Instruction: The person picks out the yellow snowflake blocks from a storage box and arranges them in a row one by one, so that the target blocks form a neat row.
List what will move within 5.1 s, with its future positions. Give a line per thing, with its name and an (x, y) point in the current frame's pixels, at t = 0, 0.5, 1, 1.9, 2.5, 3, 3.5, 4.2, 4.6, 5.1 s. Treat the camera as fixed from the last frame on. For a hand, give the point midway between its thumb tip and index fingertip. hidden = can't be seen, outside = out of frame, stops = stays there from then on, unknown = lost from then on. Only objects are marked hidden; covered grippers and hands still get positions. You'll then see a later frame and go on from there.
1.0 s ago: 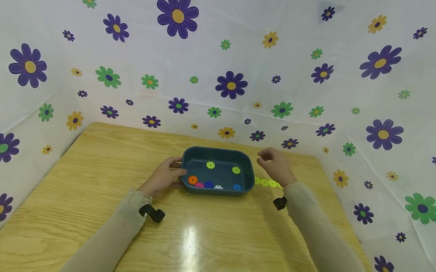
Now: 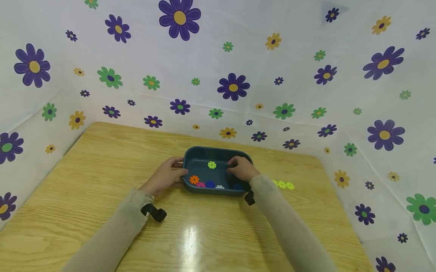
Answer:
yellow snowflake block: (232, 174) (226, 178) (224, 177) (221, 176) (220, 173) (251, 167) (289, 178) (299, 185) stops
right hand: (229, 166) (228, 173) (224, 175) (220, 175) (221, 169) (251, 163) (288, 173) (299, 181) (296, 184) (297, 179)

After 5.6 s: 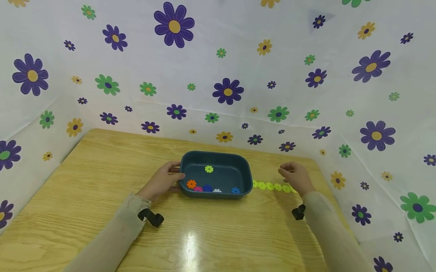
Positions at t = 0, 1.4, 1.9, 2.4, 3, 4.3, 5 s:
yellow snowflake block: (209, 169) (208, 169) (206, 177) (205, 177) (206, 176) (297, 179) hidden
right hand: (278, 167) (210, 169) (206, 175) (206, 176) (209, 171) (295, 175) unknown

